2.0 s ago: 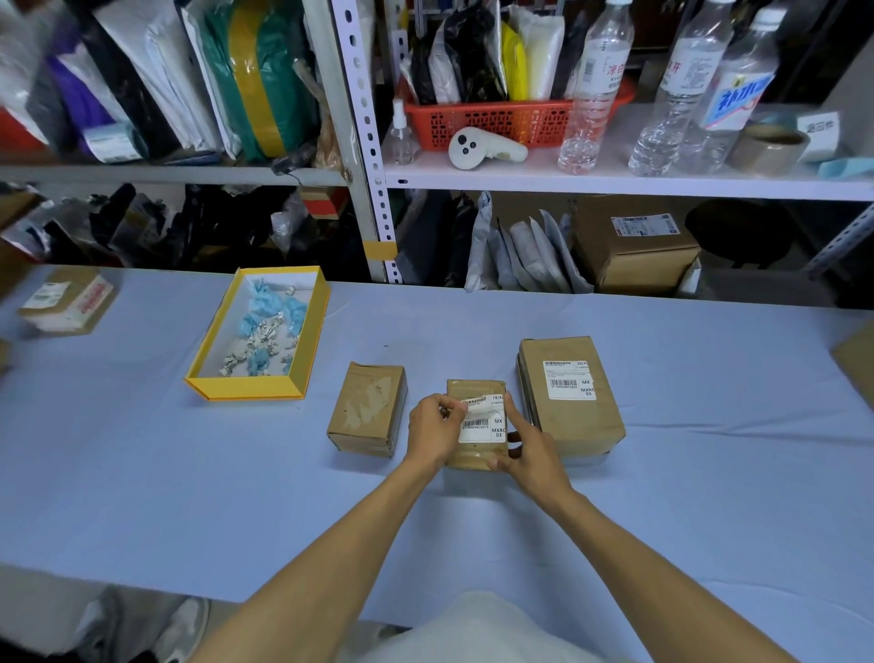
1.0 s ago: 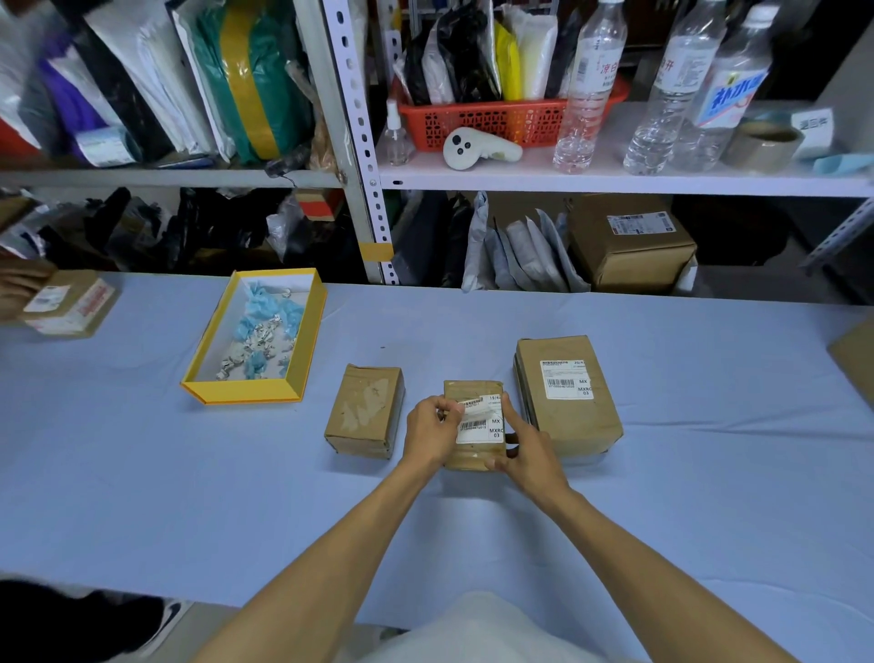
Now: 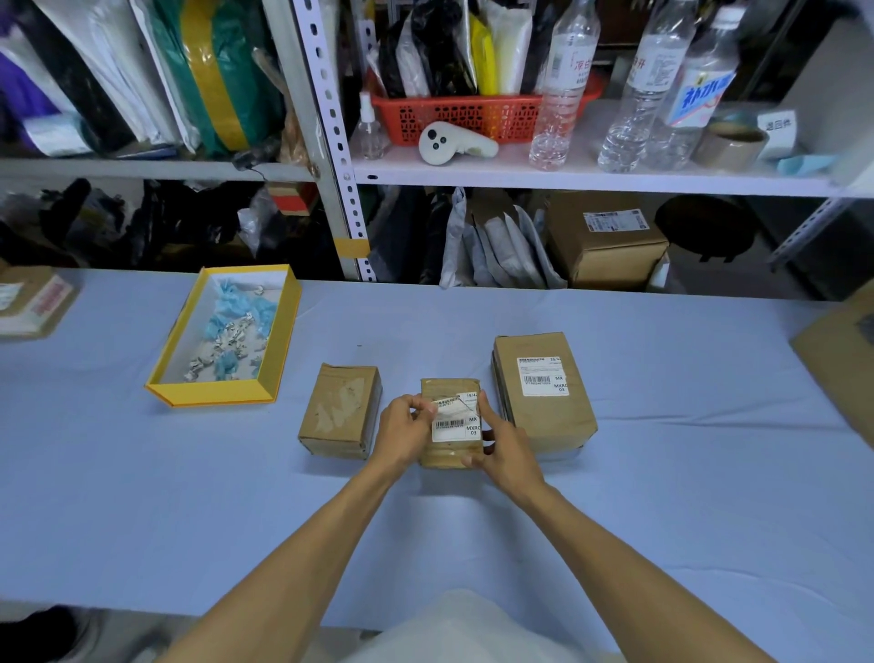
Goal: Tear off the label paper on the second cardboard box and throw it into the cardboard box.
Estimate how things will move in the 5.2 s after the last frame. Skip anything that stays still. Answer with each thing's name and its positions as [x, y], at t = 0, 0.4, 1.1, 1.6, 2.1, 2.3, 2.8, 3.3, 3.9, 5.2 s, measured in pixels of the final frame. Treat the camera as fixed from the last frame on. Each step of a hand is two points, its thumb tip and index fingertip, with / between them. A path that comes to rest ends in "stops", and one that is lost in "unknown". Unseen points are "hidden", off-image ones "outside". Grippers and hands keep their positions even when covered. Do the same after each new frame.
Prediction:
torn white barcode label: [456, 417] [456, 417] [457, 417] [455, 417] [459, 424] [459, 420] [428, 398] [409, 367] [418, 385] [417, 380]
left hand: [431, 403]/[431, 410] [430, 402]/[431, 411] [431, 404]/[430, 410] [433, 413]/[434, 417] [433, 397]/[434, 403] [432, 397]/[434, 406] [416, 391]/[402, 383] [407, 376]/[393, 343] [451, 428]/[454, 392] [441, 427]/[449, 390]
right hand: [466, 458]/[477, 387] [467, 459]/[479, 386] [467, 458]/[479, 389] [466, 458]/[478, 387] [467, 438]/[478, 387] [466, 447]/[481, 385] [464, 454]/[479, 388] stops

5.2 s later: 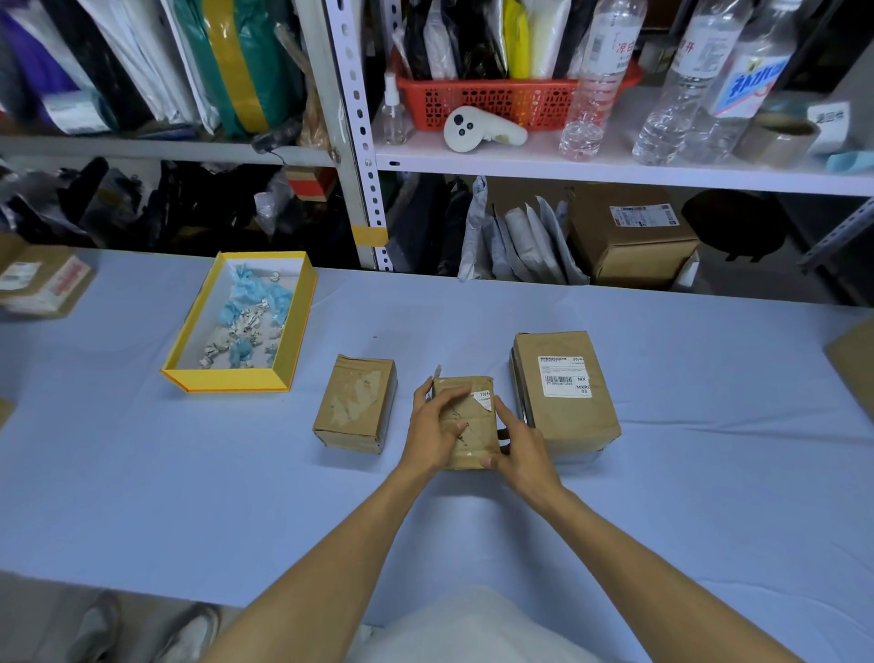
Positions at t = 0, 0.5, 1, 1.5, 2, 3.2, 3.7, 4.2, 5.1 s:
torn white barcode label: [436, 376] [435, 376] [438, 375] [438, 375] [439, 373] [428, 364] [410, 370] [433, 379] [438, 379]
left hand: [459, 425]/[468, 388] [457, 425]/[473, 392] [455, 430]/[470, 390] [470, 419]/[474, 402] [473, 407]/[471, 393] [411, 365]/[412, 367] [400, 389]/[410, 379] [437, 414]/[438, 388] [440, 415]/[441, 388]
right hand: [484, 458]/[482, 390] [482, 457]/[483, 389] [480, 458]/[486, 389] [481, 456]/[488, 389] [481, 456]/[484, 386] [484, 456]/[481, 390] [480, 462]/[474, 401] [475, 465]/[494, 368] [455, 444]/[486, 397]

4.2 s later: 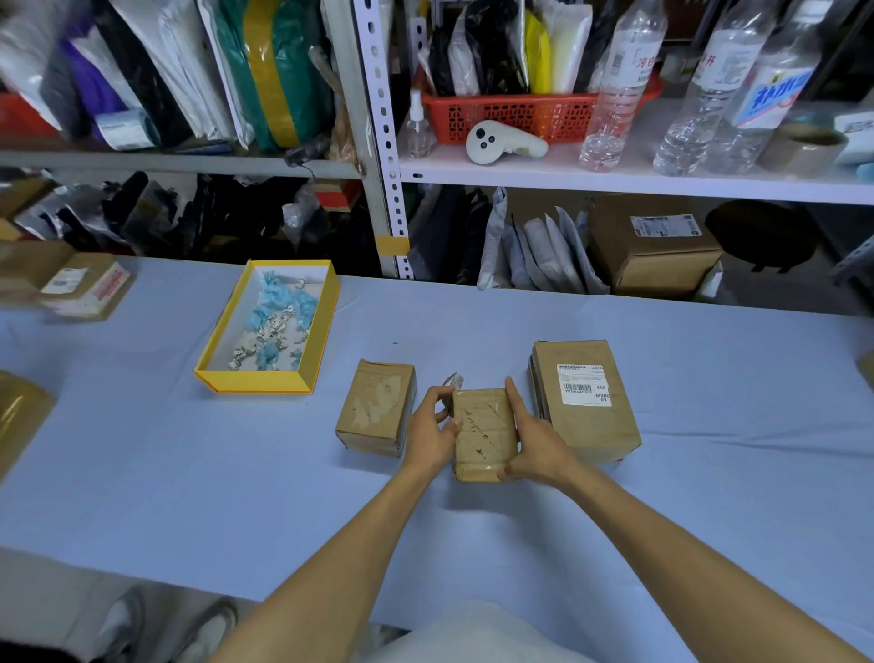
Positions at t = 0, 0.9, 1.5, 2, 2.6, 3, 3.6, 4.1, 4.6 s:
small taped cardboard box: [485, 435] [485, 440] [485, 444] [487, 442] [487, 429] [474, 414] stops
torn white barcode label: [452, 384] [457, 385] [455, 389] [456, 386] [457, 374] [448, 360] [439, 380] [474, 390] [496, 385]
left hand: [456, 419]/[458, 393] [459, 420]/[460, 393] [457, 424]/[459, 398] [460, 422]/[461, 396] [459, 423]/[463, 382] [450, 404]/[453, 368] [451, 394]/[444, 371] [474, 409]/[464, 387] [497, 391]/[502, 381]
right hand: [493, 471]/[513, 374] [474, 449]/[504, 403] [467, 447]/[500, 406] [481, 451]/[505, 407] [507, 430]/[516, 390] [496, 415]/[499, 389] [495, 419]/[506, 399] [478, 391]/[481, 383] [506, 379]/[500, 371]

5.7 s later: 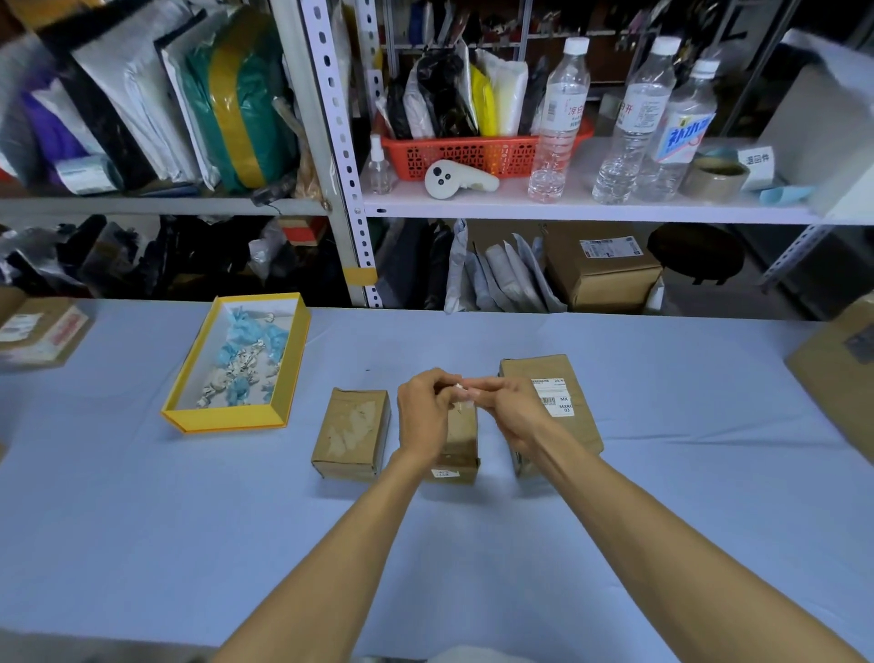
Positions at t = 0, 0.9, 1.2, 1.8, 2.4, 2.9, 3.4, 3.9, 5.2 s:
torn white barcode label: [462, 391] [478, 368] [483, 363] [506, 350] [688, 403] [835, 402] outside outside outside
left hand: [452, 391]/[463, 386] [476, 364]/[482, 367] [485, 365]/[479, 360] [500, 354]/[492, 353] [686, 403]/[681, 402] [826, 403]/[824, 396] [823, 371]/[844, 376] outside outside
right hand: [465, 396]/[459, 388] [489, 362]/[485, 359] [490, 363]/[482, 356] [504, 353]/[515, 344] [687, 407]/[696, 406] [842, 407]/[851, 402] outside outside outside

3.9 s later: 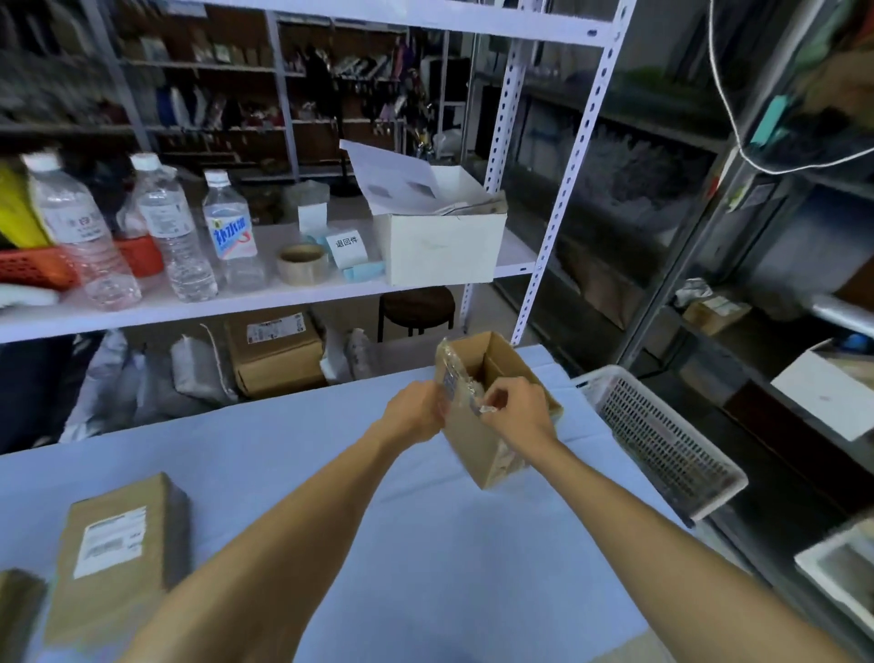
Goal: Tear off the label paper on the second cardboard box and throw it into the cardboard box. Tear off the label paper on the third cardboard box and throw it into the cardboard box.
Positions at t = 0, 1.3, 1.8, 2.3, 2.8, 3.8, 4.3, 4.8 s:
torn white barcode label: [486, 409] [515, 359] hidden hidden hidden hidden hidden hidden
larger closed cardboard box: [120, 558] [120, 558] [120, 558] [120, 558] [120, 558] [120, 558] [116, 558] [119, 579]
white shipping label: [111, 541] [111, 541] [111, 541] [111, 541] [111, 541] [111, 541] [107, 543] [113, 573]
left hand: [430, 415]/[442, 416] [441, 377]/[454, 374] [442, 375]/[451, 370] [411, 389]/[420, 383] [247, 469]/[268, 466] [24, 590]/[42, 561] [74, 600]/[49, 580] outside/[45, 606]
right hand: [488, 414]/[483, 412] [528, 349]/[517, 353] [511, 349]/[517, 370] [462, 372]/[481, 370] [297, 448]/[317, 433] [130, 545]/[161, 518] [110, 587]/[156, 563] [116, 627]/[144, 563]

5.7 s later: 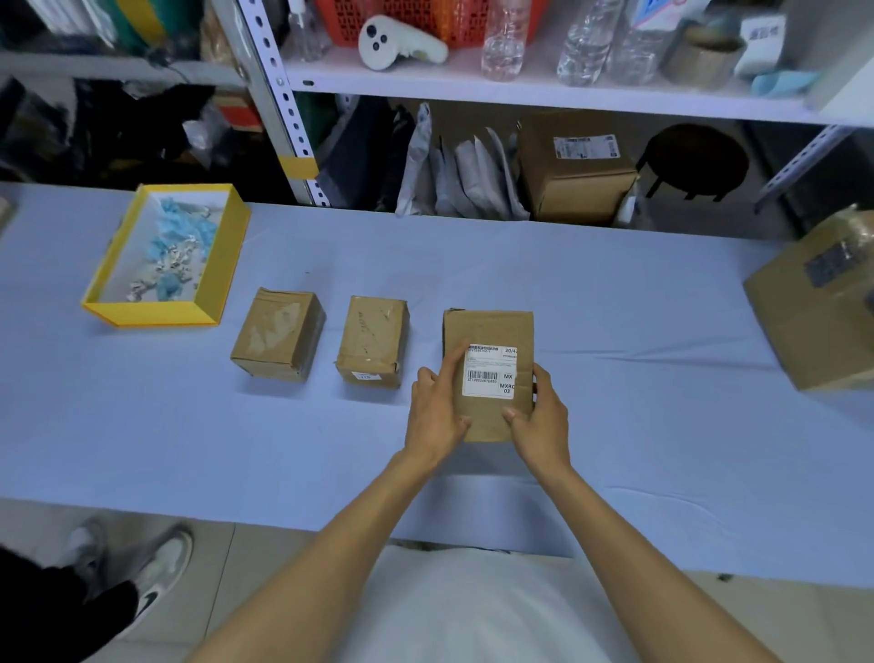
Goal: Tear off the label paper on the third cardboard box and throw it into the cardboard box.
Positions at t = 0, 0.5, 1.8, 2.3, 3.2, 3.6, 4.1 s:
left hand: [464, 418]/[466, 339] [462, 421]/[469, 348] [466, 404]/[470, 351] [482, 353]/[473, 352] [486, 350]/[473, 337] [479, 343]/[475, 350] [480, 341]/[474, 351]
right hand: [506, 416]/[521, 365] [506, 418]/[522, 366] [506, 414]/[524, 364] [508, 411]/[522, 368] [508, 408]/[519, 366] [503, 406]/[536, 346] [507, 405]/[540, 339]

